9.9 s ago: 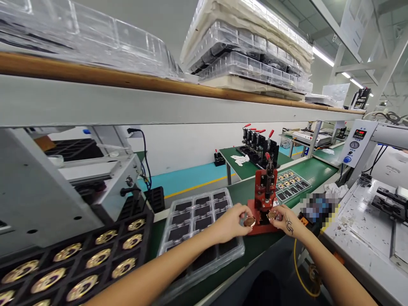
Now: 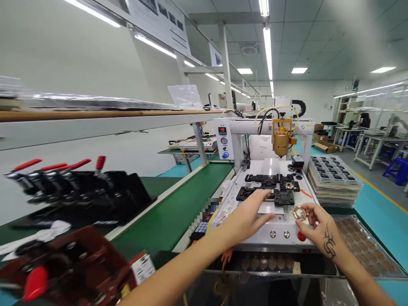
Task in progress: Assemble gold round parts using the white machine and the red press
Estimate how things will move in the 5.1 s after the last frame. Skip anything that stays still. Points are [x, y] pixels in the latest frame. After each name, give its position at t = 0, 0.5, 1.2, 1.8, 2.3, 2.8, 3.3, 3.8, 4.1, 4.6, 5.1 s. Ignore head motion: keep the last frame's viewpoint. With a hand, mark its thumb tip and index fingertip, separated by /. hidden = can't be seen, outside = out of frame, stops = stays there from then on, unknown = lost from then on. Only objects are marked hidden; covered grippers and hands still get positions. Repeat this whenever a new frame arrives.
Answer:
gold round part: [300, 213] [337, 201] [289, 184] [289, 184] [276, 182] stops
gold round part: [289, 185] [290, 184] [268, 179] [250, 225] [246, 285] [237, 292] [236, 294] [234, 296] [233, 292] [233, 293] [236, 297]
small brown disc: hidden hidden hidden hidden hidden hidden hidden hidden [262, 281] [263, 291] [245, 298]
left hand: [275, 216]/[273, 193] [291, 190]/[285, 185] [271, 186]/[272, 180] [246, 238]/[252, 221] [244, 303]/[249, 282] [246, 301]/[249, 283] [260, 285]/[262, 289] [250, 305]/[250, 279] [241, 302]/[244, 281] [230, 292]/[243, 281] [232, 300]/[245, 282]
right hand: [296, 222]/[298, 210] [330, 207]/[331, 198] [289, 188]/[288, 186] [297, 184]/[294, 182] [316, 240]/[326, 235] [253, 280]/[249, 270] unknown

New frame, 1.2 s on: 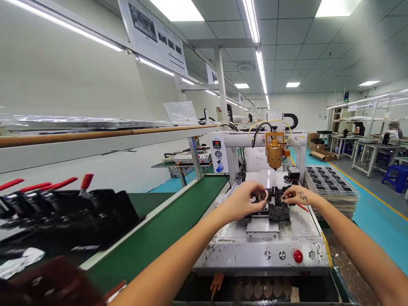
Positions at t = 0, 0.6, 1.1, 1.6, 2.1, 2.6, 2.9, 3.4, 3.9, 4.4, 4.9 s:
gold round part: [284, 198] [283, 198] [270, 198] stops
gold round part: [260, 196] [239, 250] outside outside outside outside outside outside outside stops
left hand: [264, 202]/[265, 195] [237, 264]/[242, 243] outside outside outside outside outside outside outside outside outside
right hand: [285, 202]/[284, 199] [293, 197]/[290, 195] [314, 261]/[324, 255] outside/[243, 301] unknown

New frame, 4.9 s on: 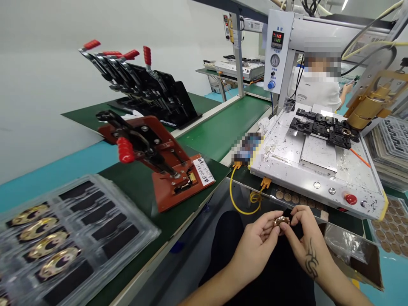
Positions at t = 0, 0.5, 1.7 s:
red press lever handle: [126, 150] [126, 150] [26, 46]
gold round part: [280, 221] [278, 216] [232, 184]
small brown disc: [281, 219] [278, 215] [232, 184]
left hand: [280, 228]/[282, 214] [279, 223]/[276, 220] outside
right hand: [287, 224]/[291, 225] [281, 216]/[281, 219] [231, 194]/[231, 179]

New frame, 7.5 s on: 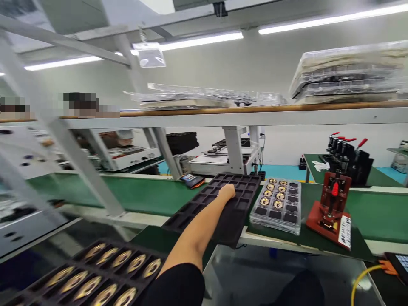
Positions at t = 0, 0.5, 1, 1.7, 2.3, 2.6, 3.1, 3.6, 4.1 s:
empty black tray: [218, 206] [237, 184] stops
left hand: [233, 194]/[231, 190] [272, 186]/[270, 186] outside outside unknown

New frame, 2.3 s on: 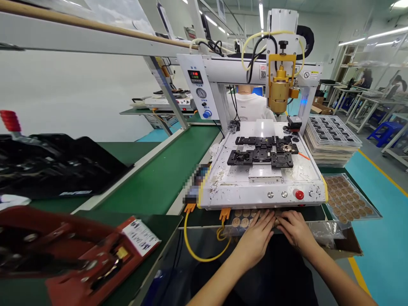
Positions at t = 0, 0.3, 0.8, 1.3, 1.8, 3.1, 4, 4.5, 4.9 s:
gold round part: [287, 148] [287, 148] [287, 148] [286, 146] [290, 139] [252, 255] [254, 261] [251, 259] [244, 251]
small brown disc: hidden hidden hidden hidden [338, 214] [265, 251] [253, 262] [250, 258] [242, 251]
left hand: [272, 233]/[276, 217] [273, 235]/[277, 216] [281, 219]/[285, 208] [290, 150]/[284, 142] [292, 145]/[289, 141] [242, 255]/[254, 240] [247, 263]/[258, 244] [248, 266]/[250, 239] [241, 260]/[244, 253]
right hand: [281, 226]/[277, 218] [287, 239]/[281, 236] [313, 231]/[310, 226] [347, 220]/[338, 204] [344, 217]/[337, 213] [266, 244]/[273, 253] [255, 256]/[263, 263] [255, 261]/[250, 253] [244, 253]/[250, 256]

